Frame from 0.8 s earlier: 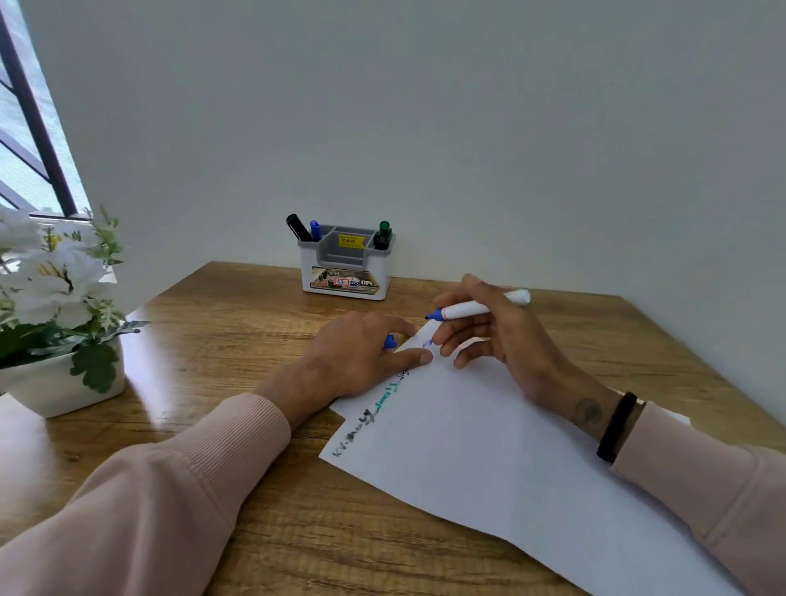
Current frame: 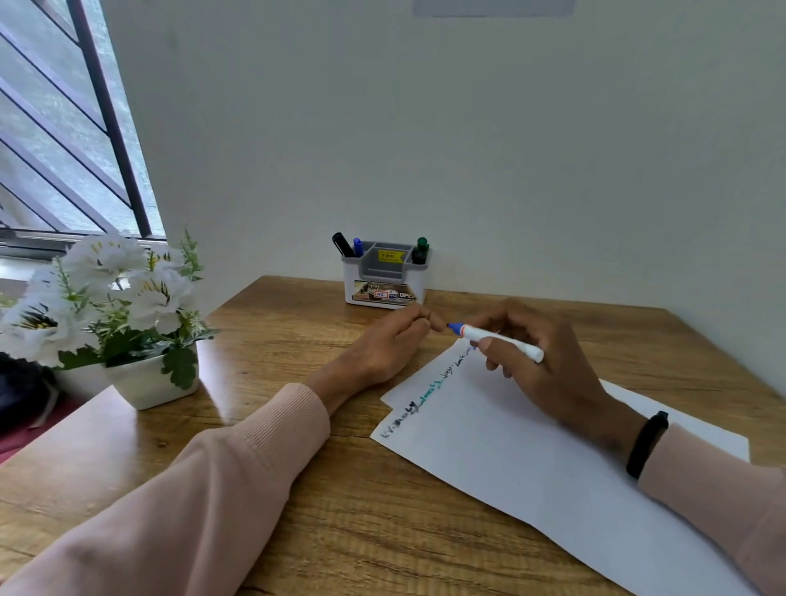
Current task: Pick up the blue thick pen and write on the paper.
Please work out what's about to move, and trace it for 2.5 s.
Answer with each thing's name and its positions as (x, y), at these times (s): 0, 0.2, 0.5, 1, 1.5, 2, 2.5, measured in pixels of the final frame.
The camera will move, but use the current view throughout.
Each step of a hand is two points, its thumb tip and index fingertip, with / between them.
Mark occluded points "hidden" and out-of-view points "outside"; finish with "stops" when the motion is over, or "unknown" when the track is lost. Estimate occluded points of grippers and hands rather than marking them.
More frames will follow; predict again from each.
white thick marker with blue tip: (496, 342) (489, 345) (488, 343) (468, 349) (475, 328) (467, 211) (418, 230)
blue marker cap: (421, 330) (420, 324) (426, 322) (432, 324) (431, 316) (457, 179) (423, 214)
left hand: (425, 317)/(443, 327) (436, 330)/(442, 312) (433, 325)/(435, 318) (419, 304)/(435, 311) (424, 298)/(431, 300) (425, 296)/(416, 307) (424, 315)/(401, 331)
right hand: (483, 336)/(476, 335) (485, 334)/(470, 340) (485, 330)/(469, 334) (460, 346)/(436, 334) (472, 330)/(464, 320) (466, 226)/(463, 145) (423, 224)/(417, 199)

